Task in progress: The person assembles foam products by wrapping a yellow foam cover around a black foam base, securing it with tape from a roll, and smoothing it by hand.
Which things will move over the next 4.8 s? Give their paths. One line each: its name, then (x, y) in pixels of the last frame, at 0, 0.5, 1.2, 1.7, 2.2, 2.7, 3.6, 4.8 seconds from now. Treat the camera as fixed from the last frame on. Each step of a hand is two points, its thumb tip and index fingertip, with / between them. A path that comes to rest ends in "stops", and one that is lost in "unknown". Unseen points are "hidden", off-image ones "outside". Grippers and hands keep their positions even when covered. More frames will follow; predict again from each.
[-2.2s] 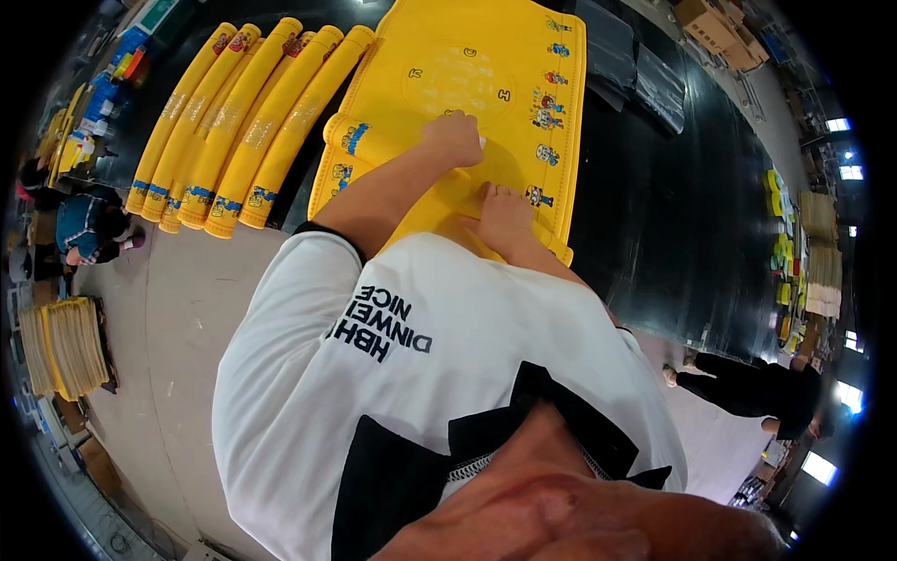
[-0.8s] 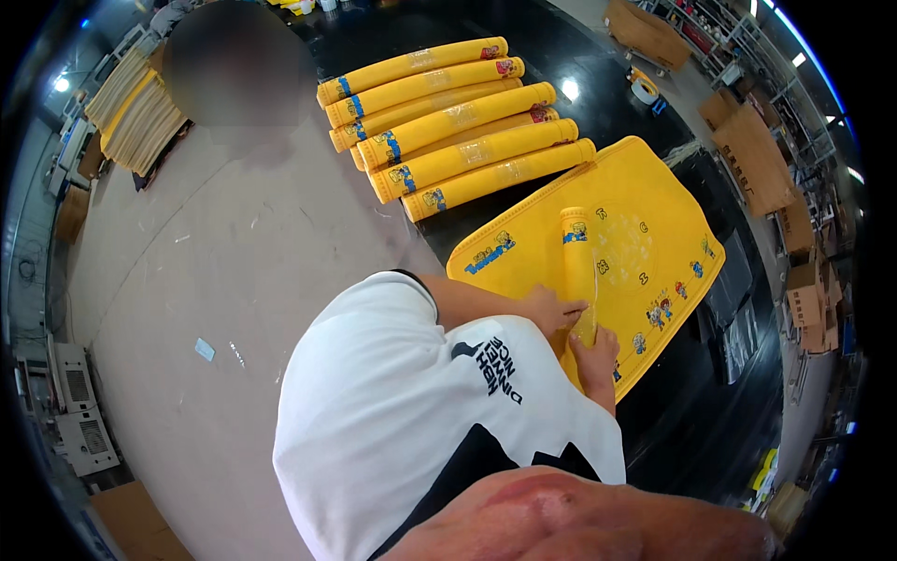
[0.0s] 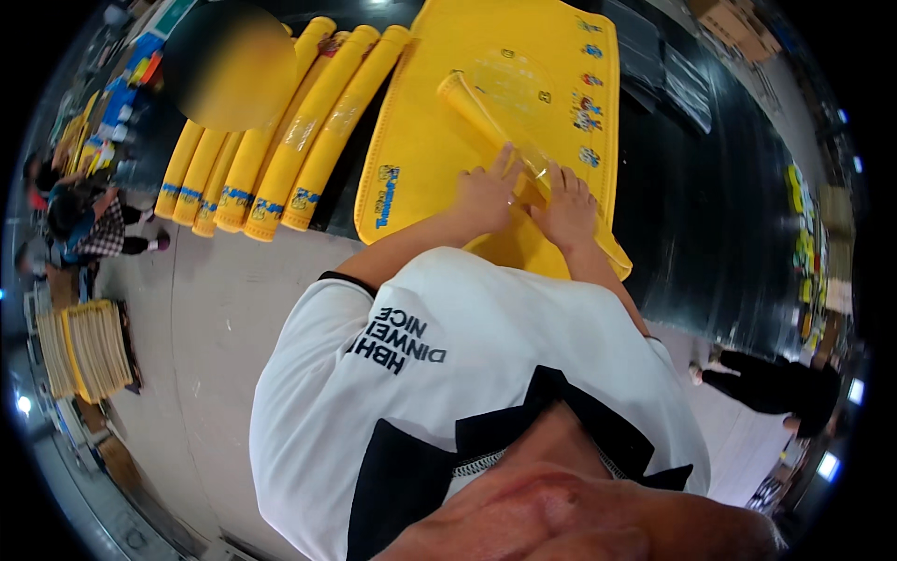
yellow foam mat with black backing: (535, 177) (548, 170) (558, 163) (570, 139) (420, 85) (260, 114) (284, 109) (284, 109)
roll of clear tape: (510, 201) (500, 200) (507, 198) (444, 188) (337, 175) stops
yellow foam mat with black backing: (498, 98) (498, 98) (498, 98) (498, 98) (498, 98) (498, 98) (497, 110) (515, 131)
left hand: (499, 212)/(513, 164) (504, 211)/(499, 155) (524, 169)/(515, 175) (442, 185)/(440, 187) (379, 208)/(368, 175) (349, 201)/(352, 177) (381, 244)/(378, 206) (477, 71)/(466, 65)
right hand: (542, 203)/(561, 163) (542, 199)/(562, 166) (529, 158)/(545, 131) (545, 130)/(564, 111) (437, 109)/(413, 65) (271, 139)/(247, 112) (594, 193)/(608, 185) (613, 231)/(633, 201)

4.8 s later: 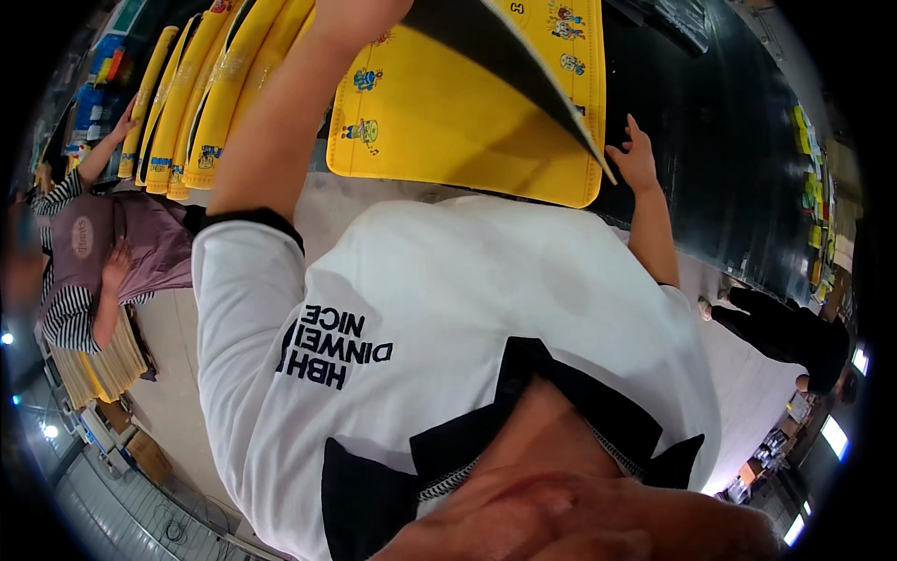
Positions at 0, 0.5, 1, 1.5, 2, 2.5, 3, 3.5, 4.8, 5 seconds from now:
yellow foam mat with black backing: (484, 42) (711, 2) outside (494, 51) (485, 37) (490, 60) (491, 64) (488, 102) (488, 93) (482, 94)
right hand: (607, 143)/(626, 112) (779, 56)/(771, 51) unknown

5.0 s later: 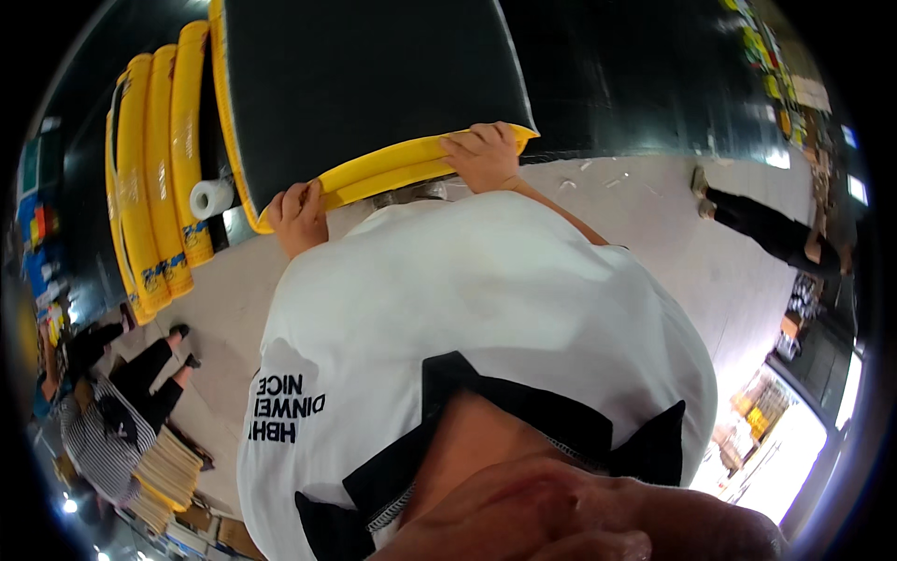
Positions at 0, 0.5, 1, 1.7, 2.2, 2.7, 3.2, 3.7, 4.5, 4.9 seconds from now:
yellow foam mat with black backing: (371, 84) (370, 94) (368, 69) (358, 47) (362, 25) outside outside outside outside (363, 74)
left hand: (320, 202)/(319, 184) (326, 195)/(324, 180) (310, 168)/(306, 168) (303, 160)/(297, 146) (302, 139)/(295, 132) (289, 87)/(284, 74) (317, 74)/(308, 55) outside (355, 37)/(346, 19) (284, 145)/(239, 160)
right hand: (448, 161)/(444, 144) (454, 157)/(455, 142) (454, 130)/(462, 124) (449, 112)/(449, 96) (444, 107)/(442, 88) (418, 47)/(417, 32) (401, 41)/(409, 33) (370, 9)/outside (408, 19)/outside (519, 72)/(538, 60)

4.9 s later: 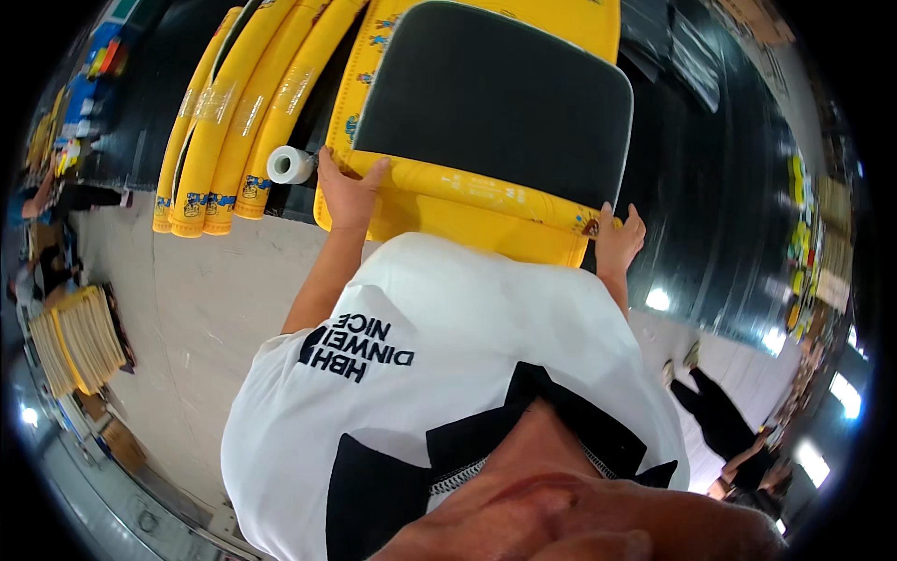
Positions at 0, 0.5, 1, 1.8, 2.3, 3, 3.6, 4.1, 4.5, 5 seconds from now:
roll of clear tape: (290, 165) (290, 165) (290, 165) (290, 165) (290, 165) (290, 165) (290, 165) (295, 164) (427, 115) (515, 126)
yellow foam mat with black backing: (484, 140) (496, 171) (514, 139) (514, 98) (497, 144) (491, 175) (492, 185) (484, 187) (493, 181) (505, 190)
left hand: (383, 160)/(334, 146) (368, 169)/(335, 157) (461, 153)/(460, 117) (490, 123)/(503, 92) (398, 111)/(365, 100) (463, 186)/(466, 142) (465, 209)/(468, 179) (279, 148)/(291, 138) (399, 110)/(420, 96) (491, 118)/(511, 104)
right hand: (602, 206)/(621, 203) (591, 251)/(615, 235) (609, 180)/(621, 188) (625, 156)/(622, 164) (631, 204)/(633, 198) (616, 202)/(633, 194) (515, 209)/(515, 172) (505, 185)/(510, 167) (514, 165)/(523, 144) (519, 173)/(521, 168)

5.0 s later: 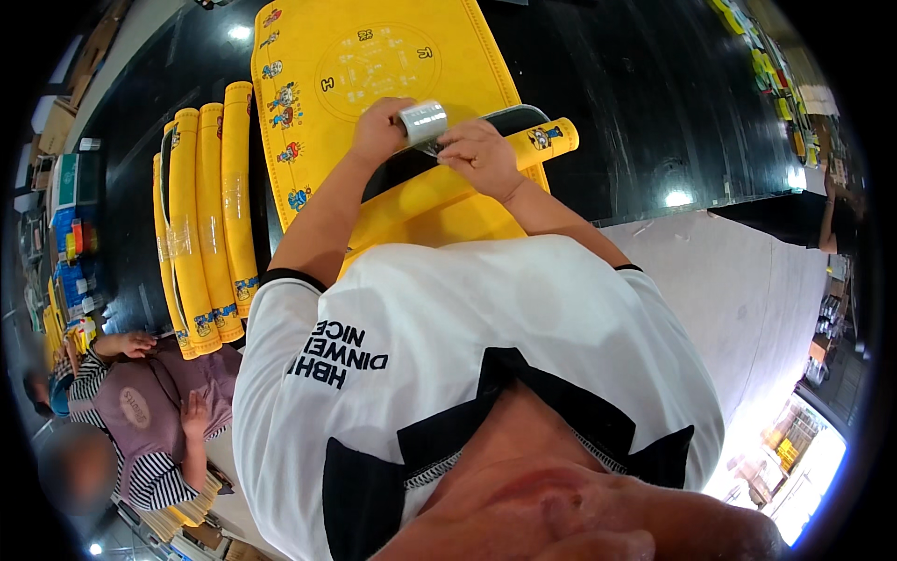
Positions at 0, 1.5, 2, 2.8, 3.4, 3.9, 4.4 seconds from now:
roll of clear tape: (423, 122) (410, 119) (407, 113) (380, 170) (406, 171) (408, 153) (411, 190)
yellow foam mat with black backing: (442, 182) (427, 162) (430, 156) (440, 161) (427, 158) (430, 116) (438, 152)
left hand: (403, 126)/(412, 105) (422, 188)/(395, 152) (424, 128)/(380, 109) (381, 170)/(374, 141) (406, 175)/(399, 133) (411, 157)/(403, 110) (410, 192)/(411, 145)
right hand: (445, 160)/(444, 155) (439, 147)/(437, 127) (458, 172)/(455, 143) (441, 189)/(443, 156) (421, 180)/(416, 140) (432, 146)/(430, 103) (434, 175)/(438, 135)

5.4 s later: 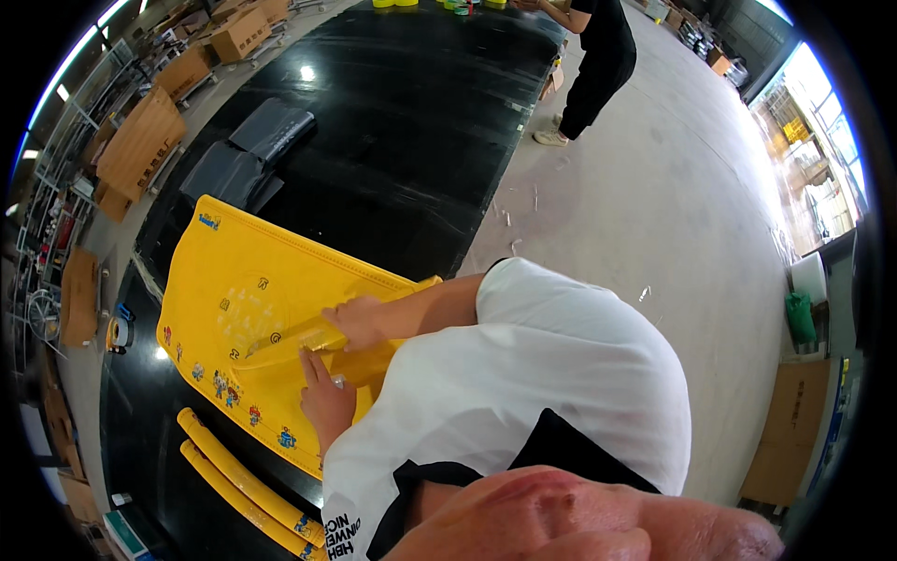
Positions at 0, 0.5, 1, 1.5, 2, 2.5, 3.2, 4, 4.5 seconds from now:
roll of clear tape: (338, 381) (333, 371) (330, 377) (343, 372) (352, 382) (295, 519) stops
yellow foam mat with black backing: (329, 341) (331, 325) (326, 313) (321, 321) (308, 292) (280, 320) (248, 494) (233, 491) (233, 491)
yellow foam mat with black backing: (256, 320) (256, 320) (256, 320) (256, 320) (256, 320) (256, 320) (256, 320) (274, 337) (283, 294)
left hand: (343, 381)/(311, 352) (341, 372)/(305, 346) (330, 363)/(294, 357) (324, 346)/(328, 352) (336, 357)/(338, 354) (305, 500)/(302, 501) (356, 481)/(332, 486) (288, 443)/(291, 439) (354, 318)/(349, 311)
right hand: (346, 345)/(328, 318) (349, 340)/(325, 314) (340, 324)/(318, 291) (338, 319)/(315, 287) (297, 305)/(288, 283) (290, 335)/(258, 314) (255, 494)/(235, 504) (334, 274)/(339, 247) (242, 282)/(252, 267)

